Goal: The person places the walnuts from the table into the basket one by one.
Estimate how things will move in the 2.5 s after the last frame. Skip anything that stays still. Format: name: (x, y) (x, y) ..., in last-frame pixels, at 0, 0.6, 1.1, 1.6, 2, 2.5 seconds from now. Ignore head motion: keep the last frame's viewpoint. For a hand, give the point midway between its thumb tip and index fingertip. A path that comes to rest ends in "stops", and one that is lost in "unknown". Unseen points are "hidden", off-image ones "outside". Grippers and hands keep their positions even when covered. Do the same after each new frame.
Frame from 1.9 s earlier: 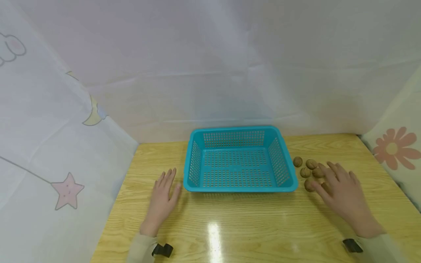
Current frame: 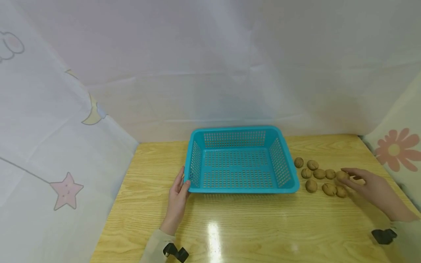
brown walnut: (342, 176) (321, 159) (290, 144) (262, 139) (243, 140) (225, 145)
right hand: (346, 176) (327, 161) (294, 145) (267, 140) (247, 141) (228, 147)

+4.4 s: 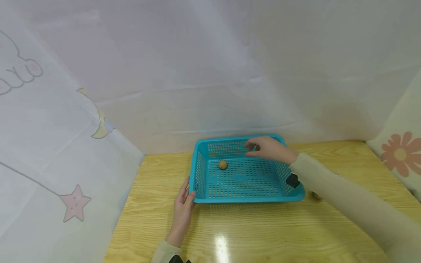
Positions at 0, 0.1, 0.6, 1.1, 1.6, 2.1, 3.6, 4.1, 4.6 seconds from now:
brown walnut: hidden hidden (348, 198) (348, 198) (348, 198) (348, 198) (337, 186) (321, 176) (293, 165)
right hand: (249, 153) (255, 153) (284, 158) (312, 167) (338, 179) (353, 195) (343, 188) (328, 178) (300, 167)

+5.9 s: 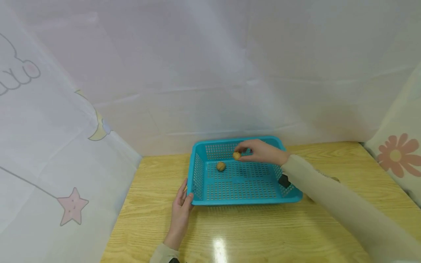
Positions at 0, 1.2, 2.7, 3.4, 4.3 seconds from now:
brown walnut: (237, 155) (230, 166) stops
right hand: (241, 159) (233, 168) (269, 159) (306, 167) (339, 195)

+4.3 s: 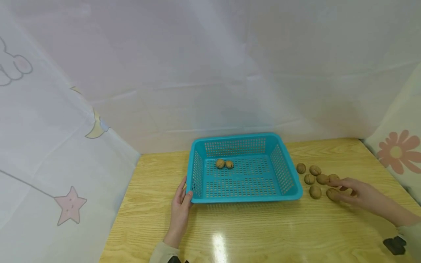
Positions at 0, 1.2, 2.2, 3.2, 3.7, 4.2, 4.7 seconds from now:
brown walnut: (333, 194) (330, 190) (302, 167) (253, 151) (238, 150) (237, 157) (238, 162)
right hand: (339, 193) (338, 190) (307, 169) (257, 152) (242, 151) (240, 158) (241, 162)

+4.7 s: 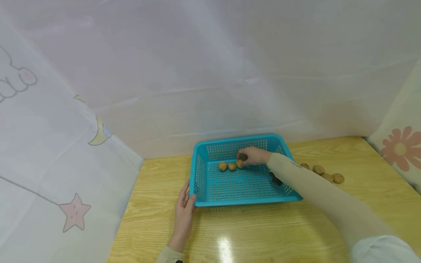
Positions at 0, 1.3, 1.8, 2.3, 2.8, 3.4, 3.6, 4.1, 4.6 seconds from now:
brown walnut: (319, 192) (319, 192) (319, 192) (319, 192) (319, 192) (320, 192) (320, 192) (320, 187) (317, 177)
right hand: (243, 164) (267, 155) (295, 160) (319, 174) (324, 190) (325, 193) (325, 193) (328, 188) (324, 178)

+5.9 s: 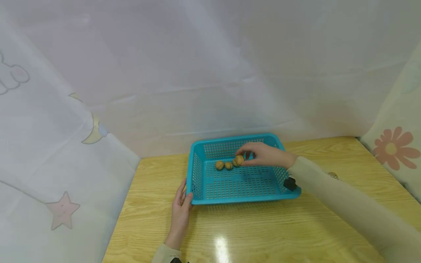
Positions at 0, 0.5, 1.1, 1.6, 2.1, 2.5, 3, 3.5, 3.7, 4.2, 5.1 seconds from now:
brown walnut: (239, 160) (227, 171) (225, 176) stops
right hand: (243, 162) (230, 173) (228, 177) (233, 171) (250, 167) (271, 165) (303, 167) (330, 173) (337, 175) (338, 178) (335, 173)

